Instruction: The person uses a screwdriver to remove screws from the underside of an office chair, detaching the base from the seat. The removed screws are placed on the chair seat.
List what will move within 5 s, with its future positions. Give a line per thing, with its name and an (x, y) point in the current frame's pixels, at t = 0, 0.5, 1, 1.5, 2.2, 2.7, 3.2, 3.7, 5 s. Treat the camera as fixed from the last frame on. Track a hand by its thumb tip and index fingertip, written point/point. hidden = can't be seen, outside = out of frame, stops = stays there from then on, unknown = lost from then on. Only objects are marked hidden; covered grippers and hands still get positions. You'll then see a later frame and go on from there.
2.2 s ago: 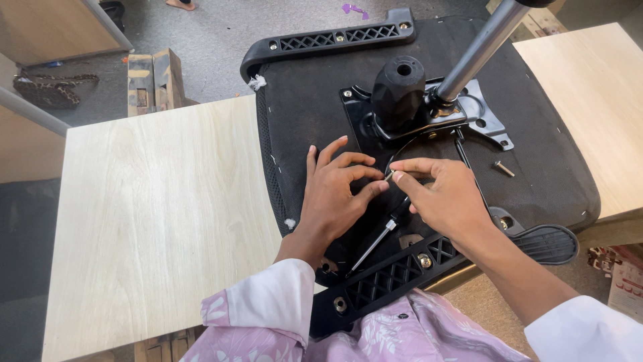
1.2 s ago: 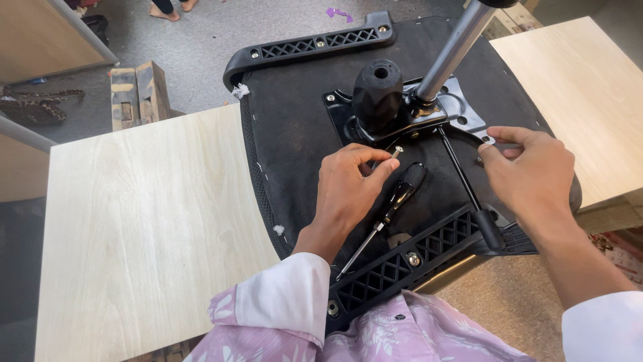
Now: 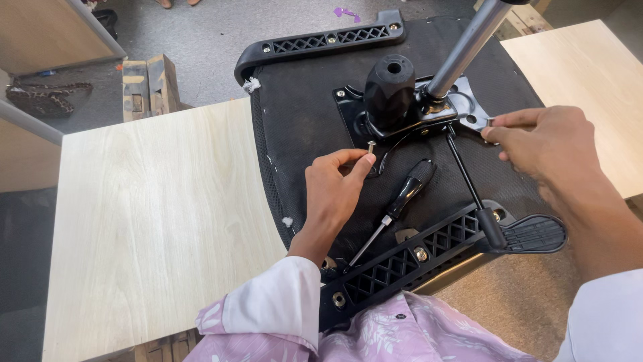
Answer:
silver screw: (371, 148) (335, 148) (318, 169) (320, 174) (325, 184) stops
silver screw: hidden (361, 147) (333, 163) (331, 170) (343, 182) stops
black-handled screwdriver: (396, 209) (396, 209) (396, 209) (396, 209) (392, 212) (391, 215) (409, 191) (508, 223) (526, 245)
left hand: (370, 157)/(368, 154) (336, 155)/(334, 155) (320, 174)/(314, 174) (323, 183)/(310, 174) (387, 226)/(383, 209) (390, 236)/(377, 226) (401, 235)/(383, 216) (418, 300)/(402, 244) (418, 295)/(403, 246)
right hand: (492, 138)/(496, 133) (363, 154)/(363, 144) (338, 169)/(341, 160) (336, 175)/(343, 164) (414, 207)/(388, 180) (396, 192)/(434, 152) (414, 180)/(436, 135) (509, 235)/(575, 178) (525, 259)/(601, 207)

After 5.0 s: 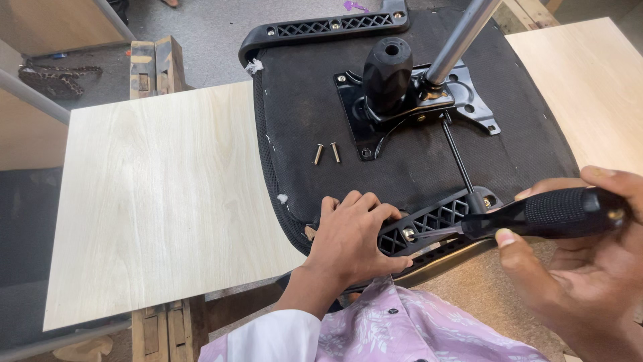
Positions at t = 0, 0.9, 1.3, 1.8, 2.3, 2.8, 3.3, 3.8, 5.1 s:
black-handled screwdriver: (512, 218) (479, 198) (481, 218) (475, 216) (465, 199) (468, 201) (473, 203) (466, 200) (462, 202)
left hand: (407, 270)/(395, 224) (406, 268)/(395, 223) (405, 270)/(395, 224) (406, 270)/(394, 224) (405, 271)/(395, 225) (406, 271)/(395, 226) (409, 271)/(397, 225) (408, 275)/(395, 226) (408, 240)/(406, 226)
right hand: (509, 229)/(583, 174) (494, 216)/(542, 148) (486, 239)/(530, 182) (500, 238)/(504, 183) (488, 220)/(506, 158) (473, 224)/(497, 170) (469, 221)/(501, 171) (499, 216)/(503, 163) (491, 215)/(500, 146)

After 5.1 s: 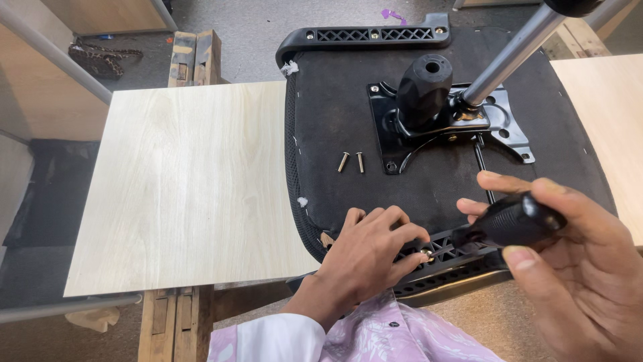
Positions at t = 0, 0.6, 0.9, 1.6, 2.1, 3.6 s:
black-handled screwdriver: (487, 230) (484, 229) (496, 229) (500, 222) (489, 215) (498, 224)
left hand: (424, 261)/(423, 245) (424, 261)/(422, 255) (426, 263)/(422, 256) (427, 265)/(422, 241) (427, 298)/(420, 228) (422, 293)/(425, 234)
right hand: (518, 250)/(537, 181) (492, 248)/(535, 179) (499, 243)/(546, 190) (507, 241)/(550, 185) (507, 232)/(526, 176) (496, 235)/(538, 186)

